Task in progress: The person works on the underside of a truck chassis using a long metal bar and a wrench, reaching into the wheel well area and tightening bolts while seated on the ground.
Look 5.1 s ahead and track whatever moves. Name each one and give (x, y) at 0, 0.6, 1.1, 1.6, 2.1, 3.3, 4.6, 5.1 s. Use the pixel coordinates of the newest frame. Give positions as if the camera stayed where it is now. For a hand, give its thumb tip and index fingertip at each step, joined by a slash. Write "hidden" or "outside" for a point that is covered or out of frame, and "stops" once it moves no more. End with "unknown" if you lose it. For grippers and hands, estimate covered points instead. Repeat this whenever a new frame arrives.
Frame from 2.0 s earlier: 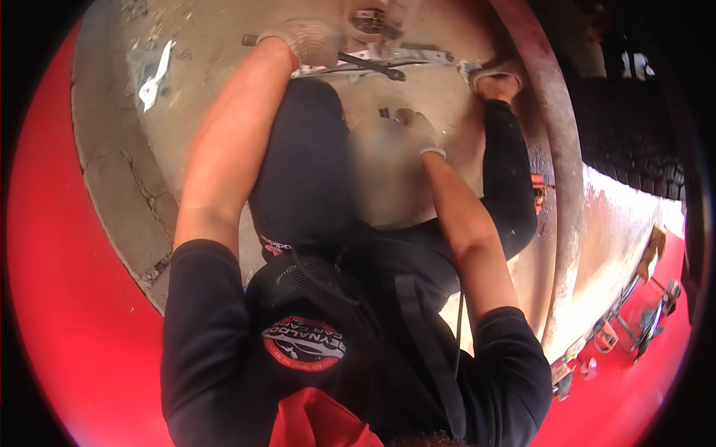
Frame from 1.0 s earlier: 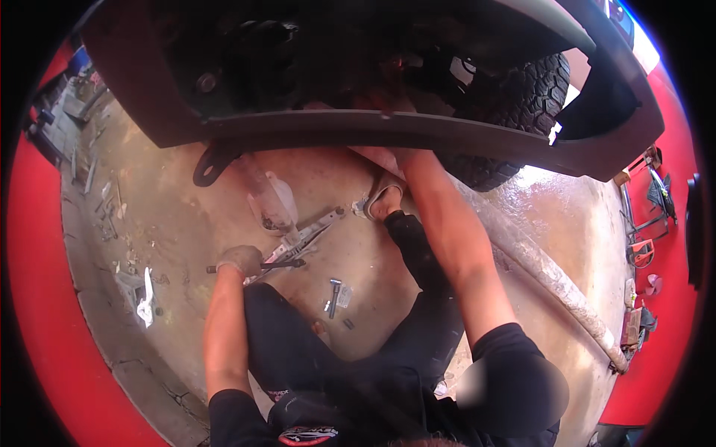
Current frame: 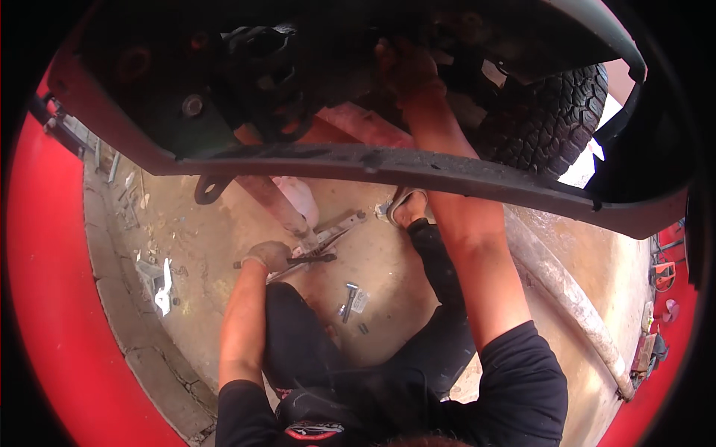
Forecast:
long black socket wrench bar: (291, 260) (293, 258) (295, 255) (291, 301) (289, 337) (289, 337) hidden hidden
small dark socket: hidden hidden hidden (400, 230) (414, 271) hidden (395, 317) (395, 317)
left hand: (287, 260)/(287, 257) (288, 259)/(288, 256) (288, 261)/(288, 254) (288, 316)/(288, 311) (254, 443)/(251, 436) outside (384, 246)/(381, 233) (369, 209)/(359, 187)
right hand: (381, 44)/(393, 41) (384, 43)/(393, 33) (385, 45)/(397, 36) (414, 221)/(402, 211) (408, 263)/(406, 264) (409, 275)/(407, 272) (382, 258)/(384, 238) (387, 90)/(394, 88)

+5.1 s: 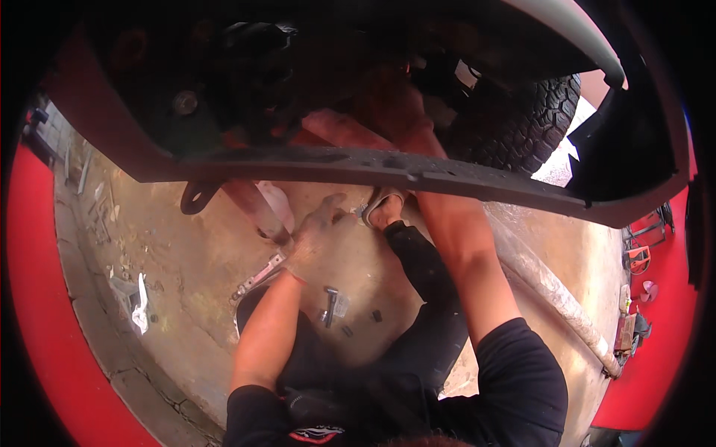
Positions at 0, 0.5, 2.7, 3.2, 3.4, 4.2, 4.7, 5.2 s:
long black socket wrench bar: hidden hidden hidden (309, 262) (386, 258) (376, 255) (382, 255) (423, 221)
small dark socket: hidden hidden hidden (379, 263) (433, 233) (455, 229) (456, 232) (440, 186)
left hand: (354, 214)/(342, 192) (369, 226)/(363, 204) (302, 294)/(292, 294) (354, 253)/(349, 240) (426, 246)/(420, 225) (444, 241)/(441, 221) (446, 246)/(446, 222) (429, 213)/(424, 185)
right hand: (369, 95)/(376, 93) (388, 44)/(386, 40) (383, 289)/(382, 285) (404, 255)/(401, 256) (443, 220)/(433, 222) (462, 210)/(458, 214) (467, 211)/(461, 221) (436, 227)/(437, 200)

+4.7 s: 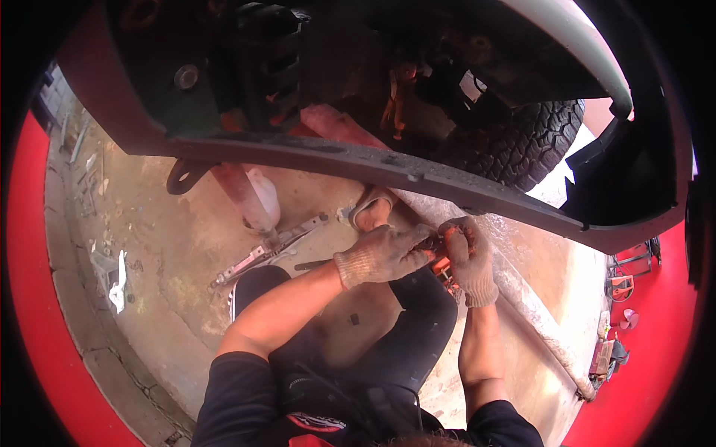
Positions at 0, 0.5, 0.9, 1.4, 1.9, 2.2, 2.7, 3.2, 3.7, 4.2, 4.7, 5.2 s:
long black socket wrench bar: (360, 256) (404, 223) (358, 243) (445, 157) (432, 124) (437, 114) (452, 113) (452, 116) (446, 119) (364, 148) (442, 128) (462, 116)
small dark socket: (439, 239) (427, 191) hidden hidden hidden hidden hidden hidden hidden hidden hidden hidden
left hand: (427, 253)/(429, 228) (412, 217)/(410, 189) (376, 182)/(370, 172) (388, 104)/(382, 86) (389, 56)/(375, 48) (385, 55)/(370, 44) (396, 60)/(387, 51) (396, 53)/(395, 53) (380, 47)/(405, 52) (378, 55)/(388, 67) (379, 50)/(409, 62) (409, 58)/(403, 60)
right hand: (452, 219)/(444, 229) (418, 232)/(421, 205) (355, 292)/(351, 283) (469, 198)/(457, 195) (473, 171)/(474, 162) (495, 151)/(493, 145) (490, 150)/(488, 135) (486, 160)/(486, 153) (477, 164)/(479, 159) (351, 196)/(353, 188) (489, 172)/(490, 159) (499, 150)/(505, 133)

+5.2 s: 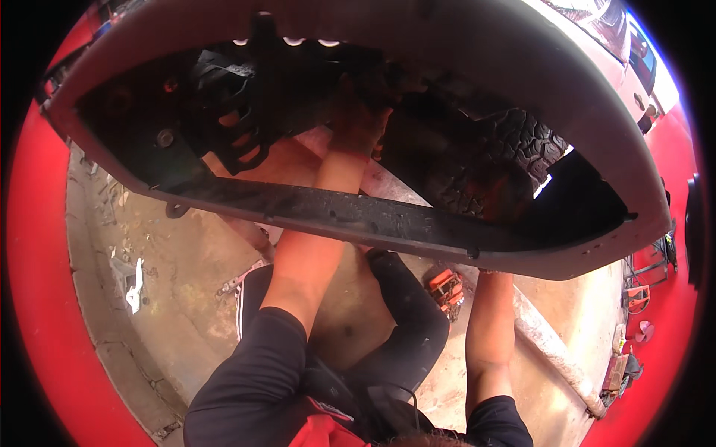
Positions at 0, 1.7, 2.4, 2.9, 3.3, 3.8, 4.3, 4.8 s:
long black socket wrench bar: (436, 136) (445, 135) (428, 160) (357, 168) (355, 160) (322, 153) (358, 169) (378, 172)
left hand: (385, 84)/(383, 85) (387, 99)/(376, 83) (369, 76)/(389, 91) (352, 151)/(367, 153) (344, 217)/(345, 209) (315, 208)/(315, 194) (360, 226)/(368, 228) (398, 227)/(406, 243)
right hand: (471, 168)/(480, 151) (492, 160)/(501, 144) (458, 212)/(460, 204) (357, 220)/(356, 219) (369, 115)/(371, 106) (358, 73)/(359, 74) (353, 96)/(358, 76) (359, 86)/(353, 85)

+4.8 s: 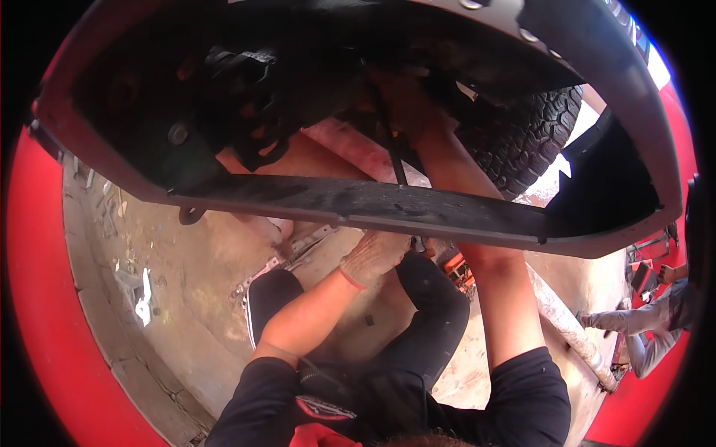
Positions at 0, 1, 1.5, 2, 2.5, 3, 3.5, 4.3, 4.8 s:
long black socket wrench bar: (395, 159) hidden hidden hidden (394, 144) (423, 137) (386, 134) (336, 134) (335, 133)
left hand: (421, 213)/(430, 229) (280, 171)/(279, 157) (290, 175)/(287, 159) (355, 187)/(367, 183) (405, 173)/(415, 180) (446, 143)/(460, 150) (411, 171)/(411, 173) (327, 174)/(322, 160) (329, 179)/(324, 164)
right hand: (367, 71)/(358, 71) (431, 282)/(440, 273) (437, 281)/(444, 276) (430, 275)/(438, 270) (439, 280)/(447, 275) stops

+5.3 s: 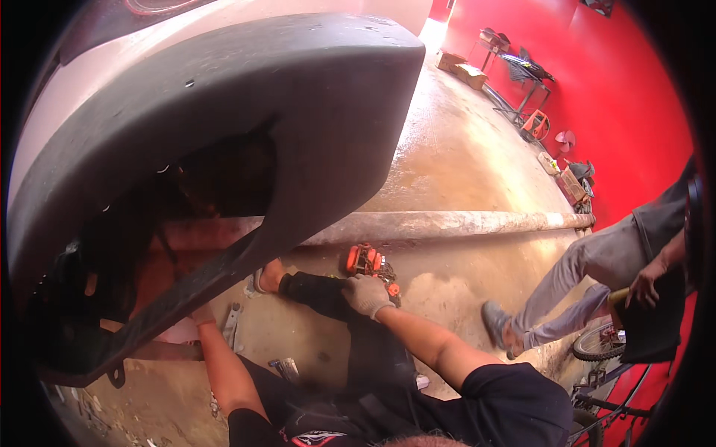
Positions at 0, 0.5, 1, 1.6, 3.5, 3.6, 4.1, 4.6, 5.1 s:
long black socket wrench bar: (166, 246) (168, 242) (158, 249) (188, 238) hidden hidden hidden hidden hidden
left hand: (194, 276)/(184, 267) (192, 269)/(195, 274) (179, 269)/(182, 274) (221, 262)/(220, 259) (270, 179)/(277, 178) (250, 196)/(253, 197) (199, 245)/(196, 239) (181, 253)/(176, 248) (191, 262)/(184, 253)
right hand: (346, 288)/(351, 281) (343, 286)/(347, 282) (338, 286)/(343, 277) (358, 284)/(363, 276) (365, 272)/(371, 269) (352, 279)/(358, 276) (343, 281)/(348, 274) (329, 283)/(336, 272) (335, 289)/(342, 283)

